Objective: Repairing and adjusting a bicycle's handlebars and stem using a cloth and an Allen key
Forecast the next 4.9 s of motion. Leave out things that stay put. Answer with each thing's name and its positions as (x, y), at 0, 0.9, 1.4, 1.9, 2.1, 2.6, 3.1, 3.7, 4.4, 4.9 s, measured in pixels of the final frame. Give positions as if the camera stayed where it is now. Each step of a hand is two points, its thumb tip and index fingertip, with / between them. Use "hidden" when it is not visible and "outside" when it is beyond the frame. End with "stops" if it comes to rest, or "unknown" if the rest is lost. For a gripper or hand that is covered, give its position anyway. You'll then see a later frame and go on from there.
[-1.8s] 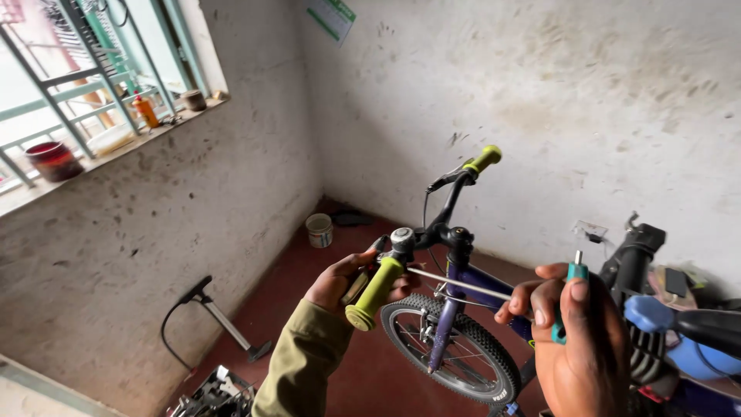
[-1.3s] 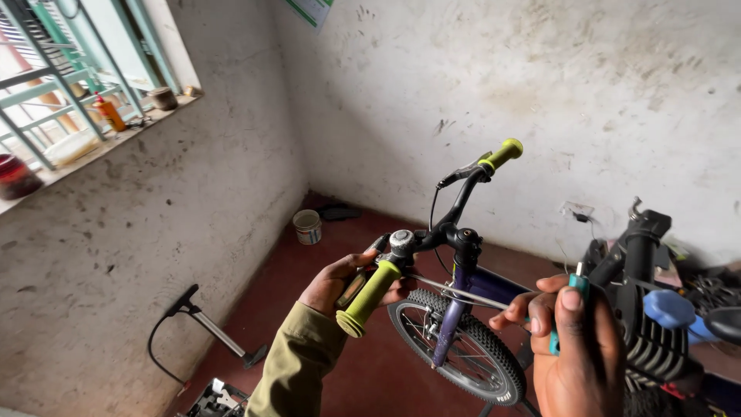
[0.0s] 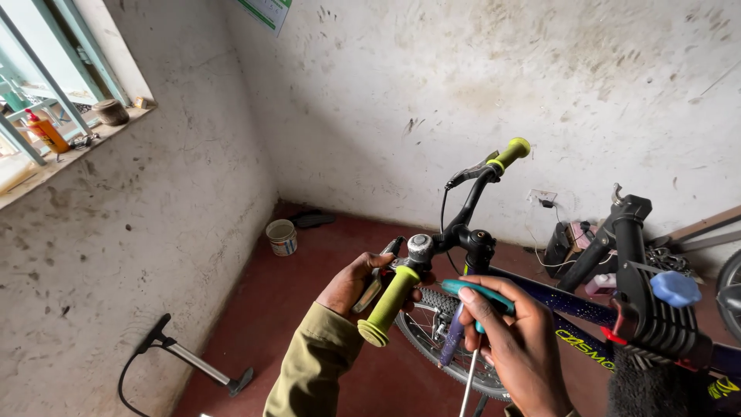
teal T-handle Allen key: (480, 301) (462, 302) (460, 302) (452, 305) (460, 308) (445, 307) stops
lime green handlebar grip: (389, 305) (388, 303) (388, 300) (396, 270) (402, 269) (402, 272) (396, 269) (397, 271) (399, 278) (397, 272)
silver brake lever: (376, 280) (373, 284) (388, 263) hidden hidden hidden hidden hidden hidden hidden
black bicycle handlebar with bell: (454, 234) (451, 239) (455, 248) (455, 245) (457, 243) (460, 250) stops
left hand: (391, 258)/(420, 266) (389, 257)/(416, 272) (403, 258)/(401, 250) (412, 297)/(409, 257) (414, 295)/(408, 257) (418, 300)/(412, 261) (414, 295)/(406, 256) (406, 300)/(405, 259) (406, 305)/(412, 264) (401, 303)/(410, 264)
right hand: (468, 292)/(458, 285) (446, 289)/(444, 295) (442, 286)/(447, 294) (451, 285)/(455, 306) (449, 281)/(448, 306) (456, 299)/(464, 316) (442, 295)/(447, 309) (432, 293)/(430, 314) (437, 289)/(441, 301) (436, 312)/(428, 295)

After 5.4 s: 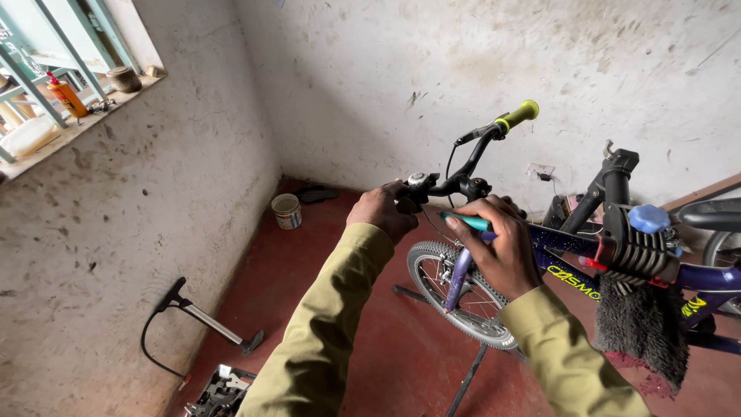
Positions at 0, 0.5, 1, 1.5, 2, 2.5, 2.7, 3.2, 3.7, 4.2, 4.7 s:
teal T-handle Allen key: (471, 224) (495, 221) (533, 140) (530, 146) (528, 142) (543, 171) (535, 155) (544, 162) (552, 156) (593, 195) (546, 207)
lime green handlebar grip: (406, 205) (410, 212) (413, 211) (413, 211) (411, 212) (416, 214) (416, 213) (422, 216) (430, 219) (440, 224) (440, 248)
left hand: (414, 225)/(411, 196) (421, 237)/(419, 209) (418, 236)/(422, 209) (419, 235)/(421, 209) (421, 238)/(418, 208) (420, 235)/(422, 215) (421, 235)/(422, 214) (425, 237)/(425, 219) (439, 241)/(431, 218) (441, 243)/(440, 224) (452, 189)/(439, 212)
right hand: (451, 217)/(453, 215) (485, 208)/(480, 224) (543, 140)/(524, 137) (537, 151)/(518, 145) (529, 146)/(527, 116) (546, 172)/(526, 163) (574, 155)/(563, 117) (567, 149)/(552, 142) (589, 139)/(591, 112) (581, 165)/(571, 167) (551, 183)/(552, 168)

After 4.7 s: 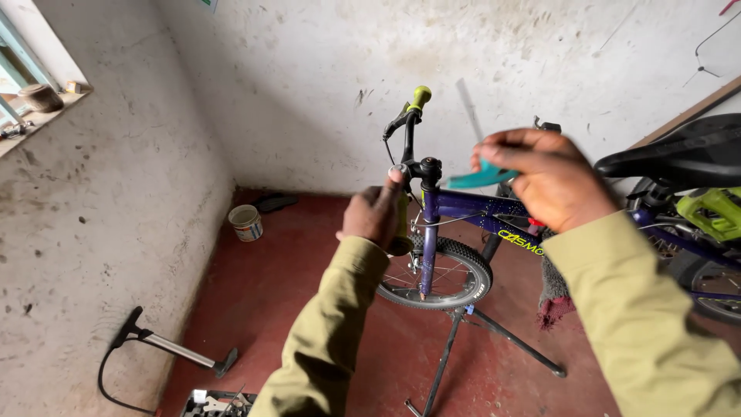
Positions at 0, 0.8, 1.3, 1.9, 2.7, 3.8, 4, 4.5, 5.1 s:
teal T-handle Allen key: (484, 174) (307, 175) (370, 224) (369, 181) (376, 179) (379, 176) (378, 177) (374, 184) (372, 176)
lime green handlebar grip: (399, 226) (389, 222) (448, 221) (417, 222) (436, 247) (444, 266) (446, 279) (448, 249) (442, 273)
silver brake lever: hidden (360, 207) (409, 214) (377, 212) (393, 236) (400, 252) (404, 259) (404, 242) (394, 252)
black bicycle handlebar with bell: (409, 166) (391, 163) (386, 172) (391, 167) stops
left hand: (403, 169)/(395, 194) (313, 113)/(324, 117) (364, 184)/(363, 190) (421, 150)/(446, 168) (419, 156)/(435, 167) (420, 151)/(424, 173) (424, 152)/(427, 175) (416, 157)/(431, 177) (410, 156)/(424, 166)
right hand: (485, 152)/(485, 139) (371, 180)/(397, 194) (397, 188)/(390, 193) (367, 177)/(378, 198) (392, 209)/(398, 234) (406, 225)/(413, 243) (405, 230)/(416, 246) (390, 205)/(402, 223) (395, 222)/(405, 234)

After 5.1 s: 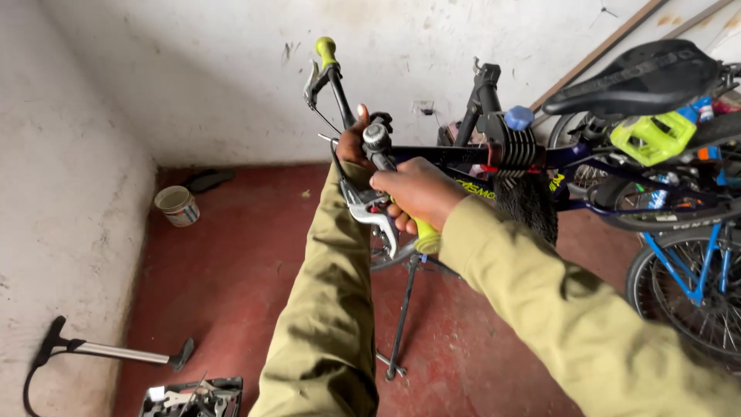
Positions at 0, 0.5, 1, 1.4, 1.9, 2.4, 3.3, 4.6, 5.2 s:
teal T-handle Allen key: (328, 138) (325, 141) (330, 140) (333, 139) (400, 199) (358, 241) (337, 213) (424, 377) (404, 373)
lime green handlebar grip: (425, 232) (426, 242) (435, 235) (448, 254) (468, 266) (465, 250) (437, 215) (486, 373) (497, 336)
silver brake lever: (373, 217) (380, 219) (399, 204) (401, 235) (417, 238) (427, 236) hidden (445, 329) (408, 310)
small black sleeve: hidden hidden hidden hidden hidden hidden hidden (480, 326) (483, 284)
left hand: (367, 113)/(381, 123) (369, 110)/(381, 121) (384, 98)/(390, 122) (377, 105)/(389, 121) (352, 116)/(383, 131) (333, 179)/(344, 190) (406, 144)/(389, 159) (422, 297)/(426, 317) (379, 294)/(390, 307)
right hand: (371, 185)/(381, 197) (380, 185)/(385, 202) (388, 172)/(410, 193) (394, 188)/(405, 206) (402, 199)/(411, 209) (412, 206)/(423, 196) (410, 221)/(429, 221) (493, 301)/(452, 306) (487, 269)/(476, 272)

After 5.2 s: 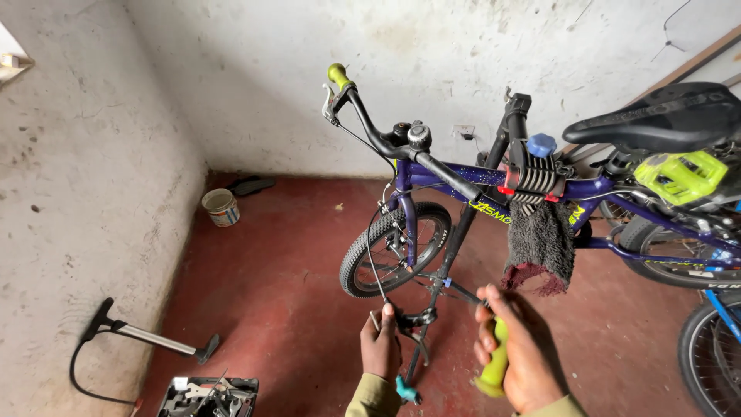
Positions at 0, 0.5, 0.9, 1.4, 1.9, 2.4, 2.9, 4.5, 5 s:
teal T-handle Allen key: (404, 387) (393, 295) (430, 268) (459, 262) (436, 270) (431, 268) (429, 276) (364, 280) (452, 271)
lime green handlebar grip: (496, 359) (519, 262) (496, 255) (525, 255) (520, 235) (514, 228) (502, 231) (396, 312) (480, 290)
black bicycle handlebar with bell: (389, 149) (389, 149) (391, 151) (393, 148) (388, 151) (388, 147) (388, 149) (401, 139) (408, 146)
small black sleeve: (486, 305) (480, 212) (456, 209) (493, 203) (469, 199) (465, 197) (466, 184) hidden hidden
left hand: (388, 304)/(398, 319) (392, 215)/(395, 231) (427, 168)/(445, 178) (459, 159)/(468, 183) (447, 163)/(456, 187) (439, 166)/(449, 188) (449, 176)/(450, 193) (348, 174)/(361, 185) (299, 134)/(291, 152)
right hand: (491, 290)/(481, 292) (479, 227)/(485, 201) (456, 225)/(465, 203) (488, 219)/(496, 197) (477, 214)/(487, 199) (544, 171)/(510, 178) (473, 191)/(474, 181) (367, 268)/(363, 269) unknown

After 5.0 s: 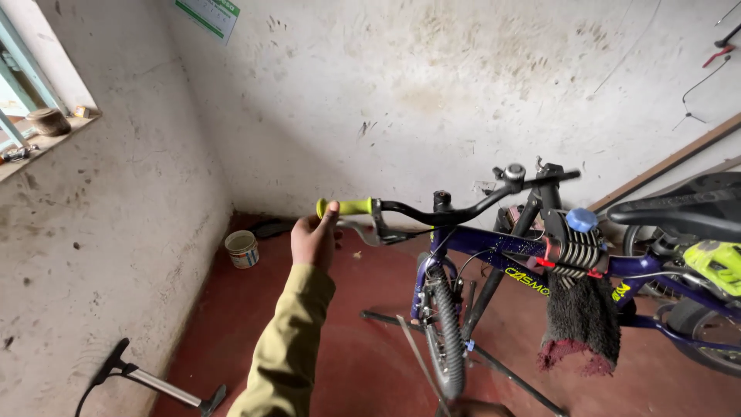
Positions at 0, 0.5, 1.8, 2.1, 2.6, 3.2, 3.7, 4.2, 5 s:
teal T-handle Allen key: (502, 362) (621, 363) (465, 151) (463, 151) (451, 155) (447, 154) (455, 150) (454, 158) (506, 112)
lime green handlebar grip: (533, 387) (651, 369) (501, 157) (499, 153) (478, 164) (459, 134) (484, 158) (488, 156) (529, 145)
black bicycle handlebar with bell: (445, 217) (423, 208) (413, 213) (413, 211) (412, 218) stops
left hand: (343, 202)/(330, 216) (436, 183)/(384, 159) (417, 144)/(424, 153) (420, 144)/(428, 153) (416, 147)/(421, 157) (418, 144)/(421, 156) (417, 143)/(421, 153) (418, 144)/(421, 154) (398, 159)/(412, 159)

